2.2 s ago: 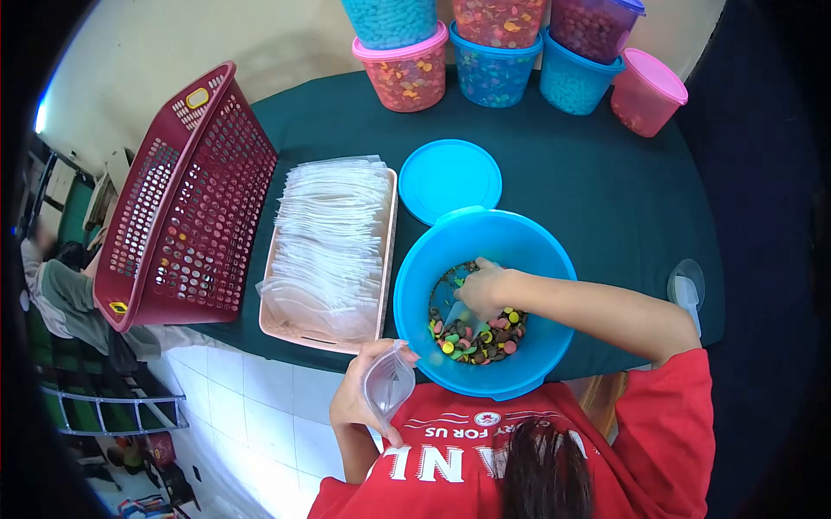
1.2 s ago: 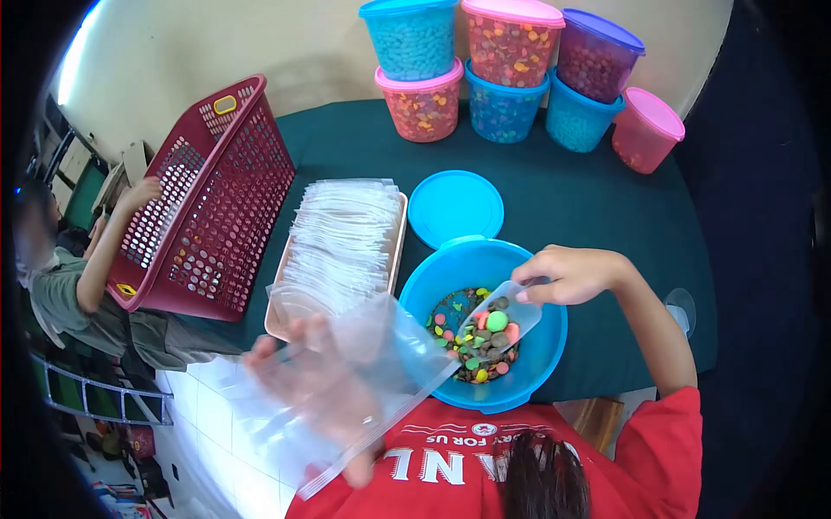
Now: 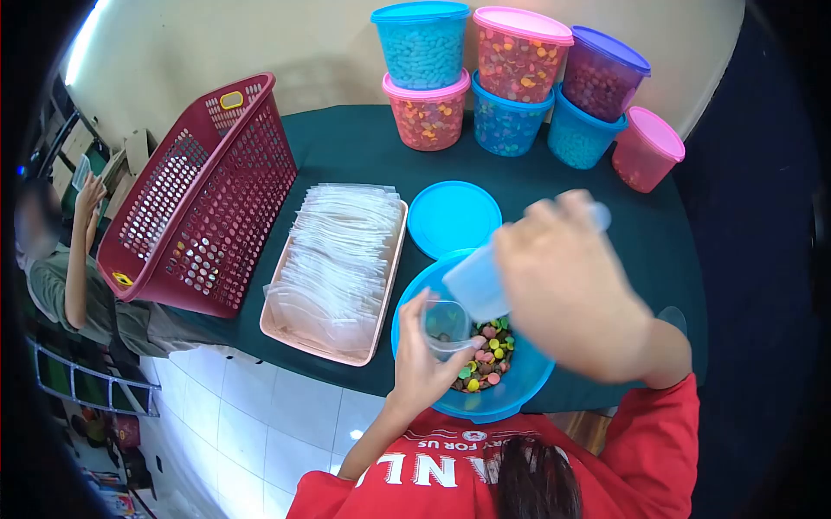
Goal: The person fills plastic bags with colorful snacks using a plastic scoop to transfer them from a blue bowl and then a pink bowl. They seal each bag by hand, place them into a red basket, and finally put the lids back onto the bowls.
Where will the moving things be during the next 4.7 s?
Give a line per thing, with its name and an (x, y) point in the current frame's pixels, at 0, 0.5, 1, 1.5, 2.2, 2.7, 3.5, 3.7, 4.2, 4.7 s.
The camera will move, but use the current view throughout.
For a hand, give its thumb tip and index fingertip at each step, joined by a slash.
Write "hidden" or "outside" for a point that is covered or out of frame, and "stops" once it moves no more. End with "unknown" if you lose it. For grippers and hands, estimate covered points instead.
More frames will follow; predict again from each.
translucent plastic scoop: (486, 275) (449, 316) (488, 354) (476, 364) (511, 275) (482, 293) (481, 334) stops
clear zip bag: (445, 327) (410, 323) (410, 322) (412, 320) (454, 328) (443, 326) (424, 323) (464, 331) (559, 393) (537, 394)
left hand: (475, 344)/(426, 296) (461, 345)/(394, 292) (454, 337)/(406, 290) (454, 345)/(400, 293) (484, 356)/(434, 291) (481, 350)/(450, 302) (356, 335)/(364, 294) (417, 364)/(422, 331) (567, 484)/(572, 470) (507, 517)/(512, 504)
right hand: (520, 276)/(521, 258) (460, 306)/(459, 302) (504, 338)/(494, 342) (491, 347)/(480, 349) (536, 253)/(535, 246) (468, 340)/(460, 312) (513, 327)/(504, 294) (518, 373)/(512, 316) (618, 457)/(622, 449) (506, 502)/(513, 487)

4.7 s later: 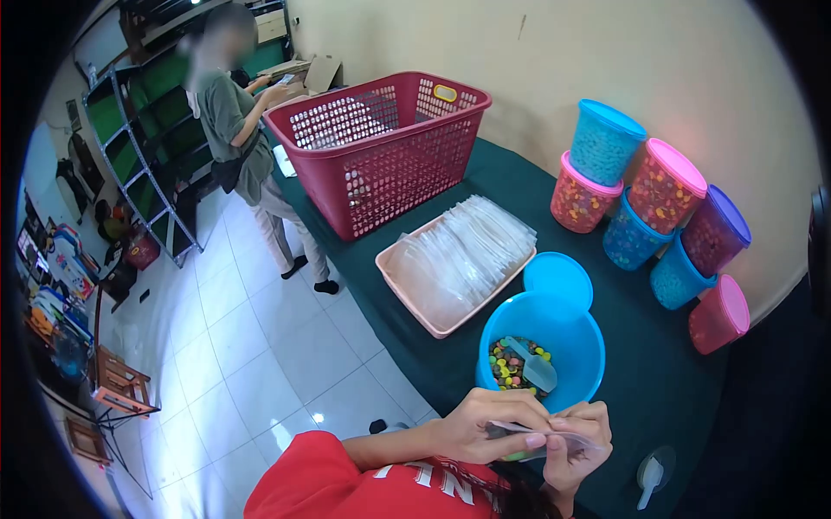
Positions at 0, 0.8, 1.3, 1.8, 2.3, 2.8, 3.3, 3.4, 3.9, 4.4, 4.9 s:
clear zip bag: (543, 441) (334, 408) (322, 325) (393, 134) (398, 162) (398, 162) hidden hidden hidden hidden hidden
clear zip bag: hidden hidden hidden hidden hidden hidden hidden (410, 274) (460, 436) (565, 496) (608, 387)
left hand: (538, 444)/(548, 432) (241, 338)/(232, 336) (230, 254)/(224, 244) (281, 218)/(282, 212) (339, 228)/(349, 227) (384, 258)/(398, 244) (398, 322)/(409, 313) (426, 307)/(434, 295) (396, 451)/(409, 460) (489, 495)/(526, 492) (541, 406)/(552, 398)
right hand: (541, 433)/(553, 421) (273, 338)/(283, 334) (273, 221)/(276, 220) (347, 129)/(358, 105) (403, 219)/(413, 208) (389, 309)/(412, 306) (398, 396)/(414, 395) (396, 413)/(413, 412) (421, 468)/(440, 452) (494, 503)/(506, 502) (554, 423)/(569, 434)

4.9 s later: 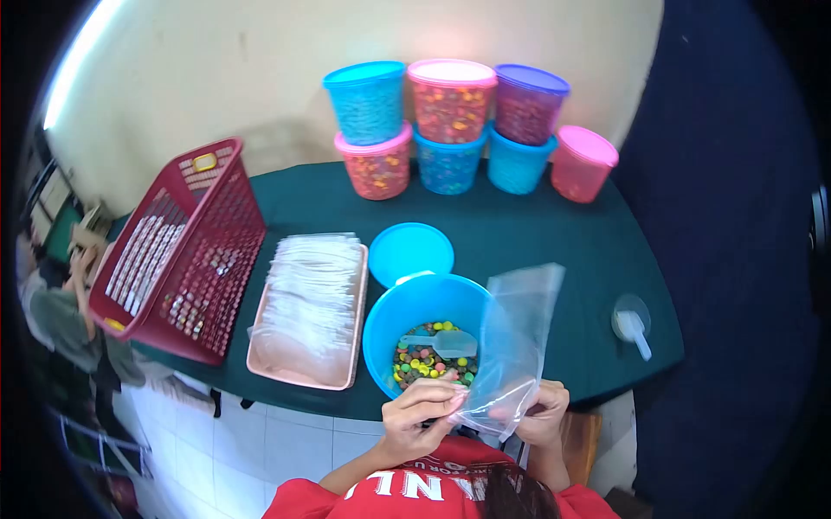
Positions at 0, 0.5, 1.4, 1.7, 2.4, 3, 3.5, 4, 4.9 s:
translucent plastic scoop: (447, 343) hidden hidden hidden (422, 335) (462, 328) (452, 336) (440, 336) (442, 362)
clear zip bag: (512, 348) (423, 369) (430, 326) (428, 329) (361, 366) (376, 377) (368, 370) (377, 375) (369, 381)
left hand: (463, 411)/(464, 403) (367, 359)/(329, 334) (365, 336)/(360, 337) (426, 356)/(363, 297) (402, 407)/(345, 332) (405, 413)/(368, 343) (397, 410)/(364, 338) (401, 415)/(375, 341) (389, 429)/(373, 343)
right hand: (488, 414)/(511, 411) (477, 396)/(465, 391) (485, 320)/(472, 306) (480, 323)/(464, 303) (434, 339)/(429, 327) (433, 341)/(430, 338) (473, 334)/(466, 316) (452, 330)/(439, 315) (441, 342)/(441, 344)

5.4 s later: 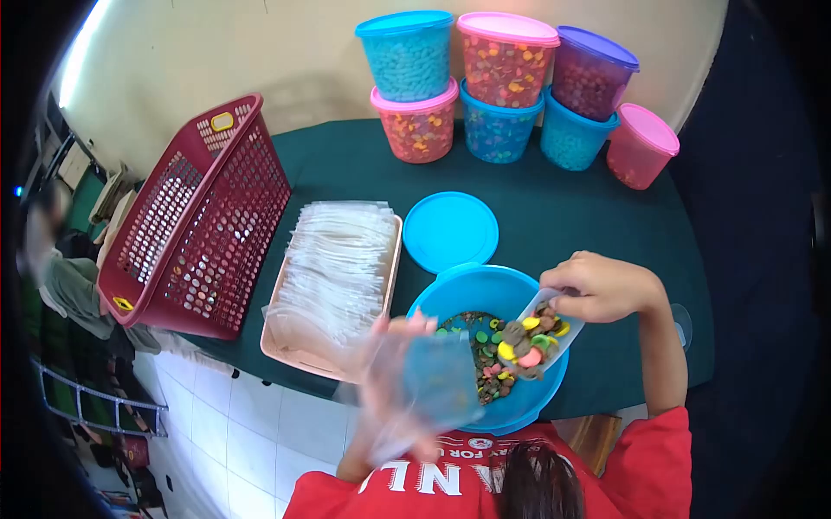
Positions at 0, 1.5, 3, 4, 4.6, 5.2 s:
translucent plastic scoop: (539, 332) (503, 301) (500, 368) (486, 308) (538, 321) (512, 335)
clear zip bag: (418, 387) (441, 341) (414, 340) (468, 344) (440, 333) (481, 344)
left hand: (433, 432)/(398, 323) (489, 362)/(427, 293) (425, 343)/(361, 305) (489, 364)/(448, 300) (467, 359)/(429, 300) (462, 336)/(453, 309)
right hand: (558, 304)/(560, 304) (514, 316)/(510, 294) (507, 347)/(497, 348) (509, 295)/(525, 279) (555, 312)/(564, 299) (501, 341)/(494, 320)

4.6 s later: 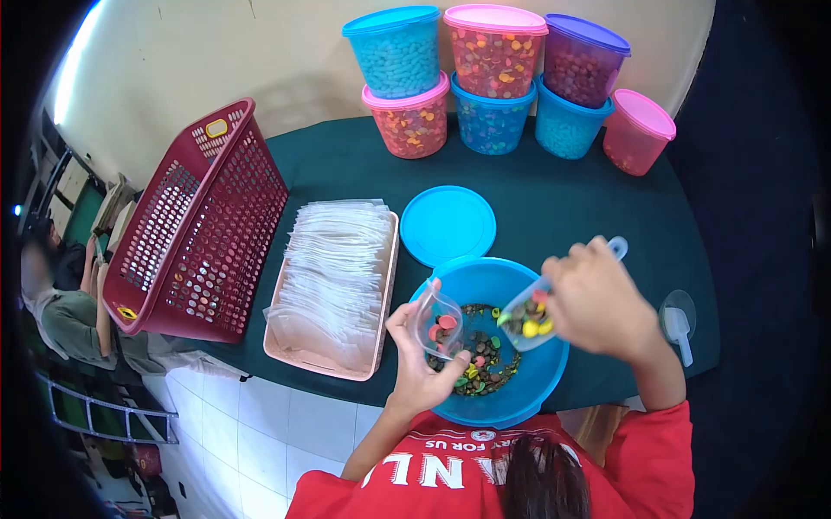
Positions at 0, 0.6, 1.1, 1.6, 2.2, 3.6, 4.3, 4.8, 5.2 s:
translucent plastic scoop: (536, 311) (514, 324) (498, 333) stops
clear zip bag: (439, 327) (480, 337) (497, 387) (387, 511) (276, 491) (112, 233) (173, 275) (173, 275) hidden
clear zip bag: hidden hidden hidden hidden hidden hidden hidden (309, 333) (309, 364)
left hand: (464, 352)/(423, 295) (456, 329)/(447, 303) (444, 439)/(438, 438) outside (225, 507)/(211, 504) (55, 274)/(50, 258) (210, 379)/(220, 375) (250, 406)/(262, 399) (270, 376)/(265, 344)
right hand: (550, 302)/(559, 288) (495, 333)/(488, 312) (527, 427)/(489, 393) outside (221, 514)/(213, 503) (60, 259)/(57, 248) (303, 373)/(305, 367) (340, 350)/(353, 347) (344, 404)/(347, 400)

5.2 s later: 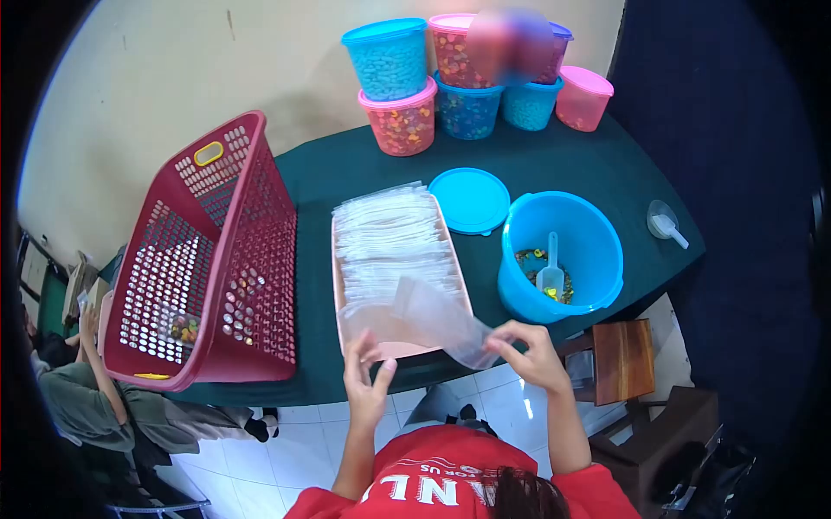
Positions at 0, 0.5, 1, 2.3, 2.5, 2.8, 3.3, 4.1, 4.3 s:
translucent plastic scoop: (551, 272) (551, 272) (551, 272) (551, 272) (551, 272) (551, 272) (551, 272) (545, 278) (529, 255)
clear zip bag: (441, 322) (543, 294) (590, 219) (595, 229) (591, 231) (567, 235) (585, 265) (562, 326) (553, 319)
left hand: (394, 363)/(372, 333) (501, 269)/(502, 260) (594, 270)/(591, 242) (559, 247)/(551, 231) (555, 246)/(545, 241) (529, 249)/(527, 255) (634, 287)/(604, 208) (594, 333)/(545, 299) (587, 335)/(539, 291)
right hand: (497, 339)/(495, 336) (589, 333)/(588, 324) (598, 251)/(623, 259) (632, 222)/(626, 208) (629, 222)/(620, 205) (602, 222)/(591, 207) (609, 235)/(595, 228) (559, 263)/(552, 263) (542, 247)/(536, 241)

